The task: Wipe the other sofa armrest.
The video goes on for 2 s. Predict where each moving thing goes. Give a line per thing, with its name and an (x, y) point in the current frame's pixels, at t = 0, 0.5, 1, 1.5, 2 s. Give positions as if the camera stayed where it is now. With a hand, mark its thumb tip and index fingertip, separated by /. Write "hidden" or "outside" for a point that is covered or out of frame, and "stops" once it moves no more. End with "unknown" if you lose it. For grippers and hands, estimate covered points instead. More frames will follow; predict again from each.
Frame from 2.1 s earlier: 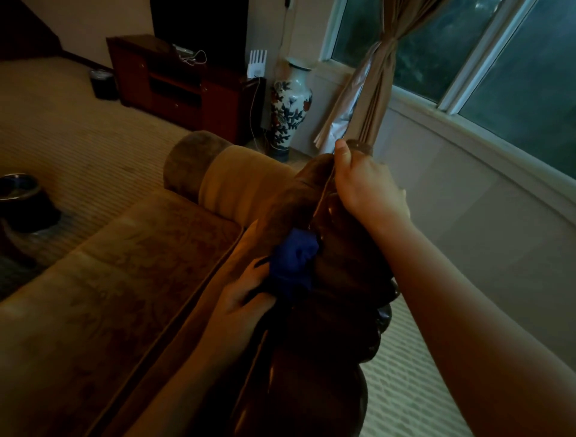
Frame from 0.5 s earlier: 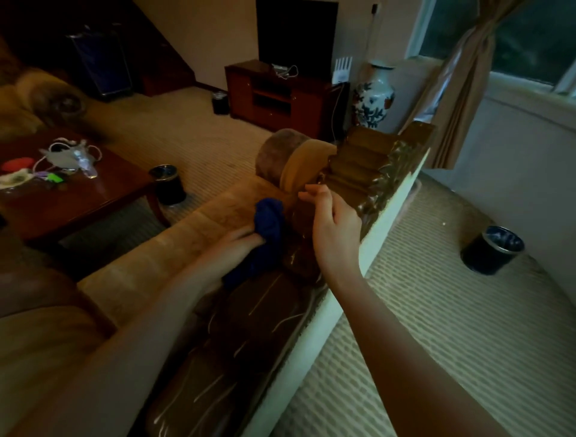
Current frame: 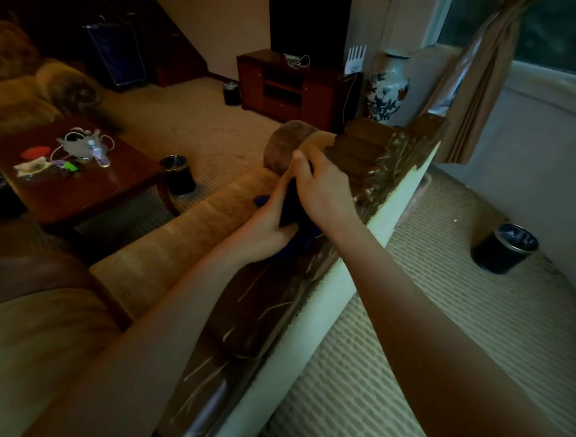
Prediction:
blue cleaning cloth: (292, 216) (291, 233) (316, 256) (330, 239) (321, 236)
left hand: (296, 227)/(288, 173) (240, 230)/(256, 212) (265, 205)/(282, 198) (264, 201)/(277, 198) (263, 189)/(264, 194)
right hand: (297, 151)/(299, 150) (270, 213)/(276, 219) (266, 244)/(277, 239) (285, 232)/(290, 221) (331, 240)/(330, 232)

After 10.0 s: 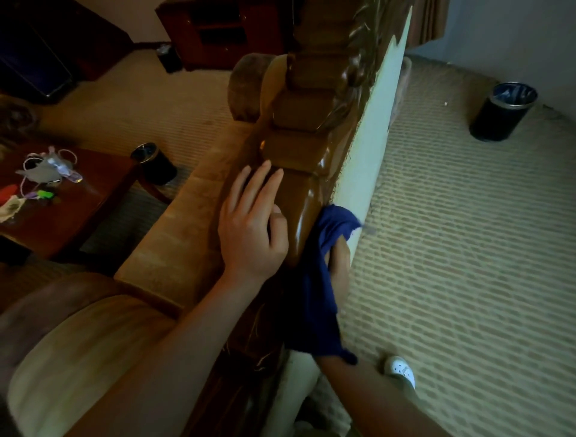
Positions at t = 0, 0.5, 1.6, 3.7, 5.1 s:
blue cleaning cloth: (312, 245) (327, 245) (348, 153) (294, 349) (275, 296)
left hand: (273, 204)/(276, 169) (272, 205)/(275, 169) (273, 209)/(276, 170) (236, 270)/(229, 250) (170, 292)/(197, 287)

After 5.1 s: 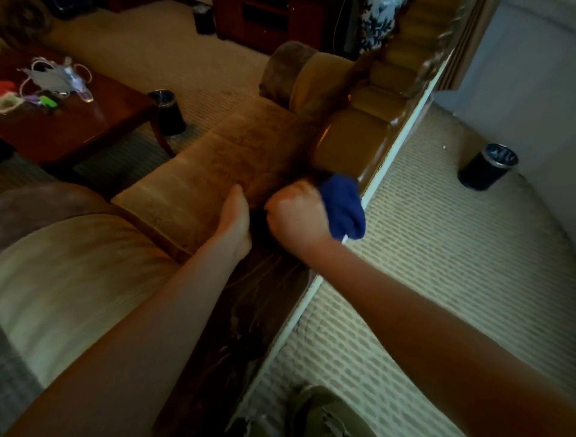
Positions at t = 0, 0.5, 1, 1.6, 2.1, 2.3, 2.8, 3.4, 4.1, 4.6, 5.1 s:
blue cleaning cloth: (338, 207) (331, 207) (323, 207) (325, 246) (324, 239) (317, 256) (320, 253) (319, 261) (304, 255) (351, 222) (348, 229)
left hand: (246, 186)/(264, 192) (235, 197)/(245, 208) (232, 210)/(243, 220) (237, 211)/(253, 227) (239, 224)/(244, 236) (234, 228)/(241, 239) (240, 219)/(246, 243) (238, 224)/(240, 243) (244, 222)/(247, 242) stops

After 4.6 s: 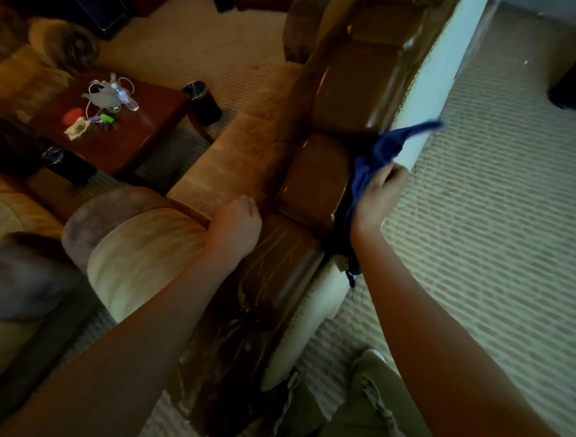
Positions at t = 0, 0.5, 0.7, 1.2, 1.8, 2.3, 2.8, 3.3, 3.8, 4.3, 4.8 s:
blue cleaning cloth: (367, 180) (367, 188) (347, 232) (259, 185) (217, 180) (299, 211) (240, 261) (241, 271) (270, 226) (248, 233) (231, 256)
left hand: (250, 195)/(255, 214) (251, 197)/(257, 213) (251, 196)/(257, 214) (271, 234)/(278, 183) (183, 145)/(207, 158) (285, 193)/(297, 192) (235, 235)/(251, 225) (222, 259)/(241, 252) (243, 222)/(261, 213) (201, 194)/(246, 202) (237, 224)/(244, 228)
right hand: (389, 164)/(377, 169) (389, 172)/(381, 179) (356, 231)/(357, 226) (278, 151)/(267, 143) (301, 192)/(279, 187) (293, 207)/(293, 191) (247, 229)/(254, 212) (228, 214)/(240, 201) (259, 203)/(274, 191) (230, 205)/(264, 215) (202, 268)/(211, 240)

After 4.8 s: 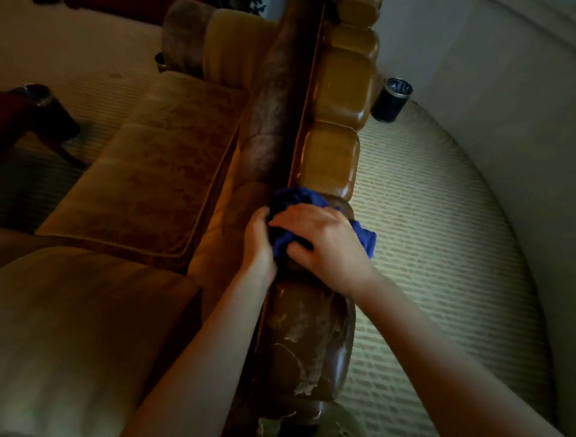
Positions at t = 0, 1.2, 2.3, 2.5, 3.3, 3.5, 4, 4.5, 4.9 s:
blue cleaning cloth: (311, 225) (317, 227) (344, 207) (351, 226) (347, 281) (355, 280) (327, 328) (328, 344) (322, 306)
left hand: (270, 208)/(288, 207) (271, 205)/(294, 208) (285, 210)/(299, 213) (285, 205)/(295, 208) (352, 222)/(372, 222) (357, 237)/(371, 237) (362, 245)/(360, 249) (363, 244)/(366, 248) (360, 243)/(355, 250)
right hand: (288, 244)/(269, 222) (309, 256)/(305, 226) (330, 212)/(344, 200) (344, 225)/(352, 220) (354, 285)/(363, 291) (366, 282)/(357, 292) (301, 300)/(340, 309) (321, 343)/(355, 341) (317, 288)/(349, 295)

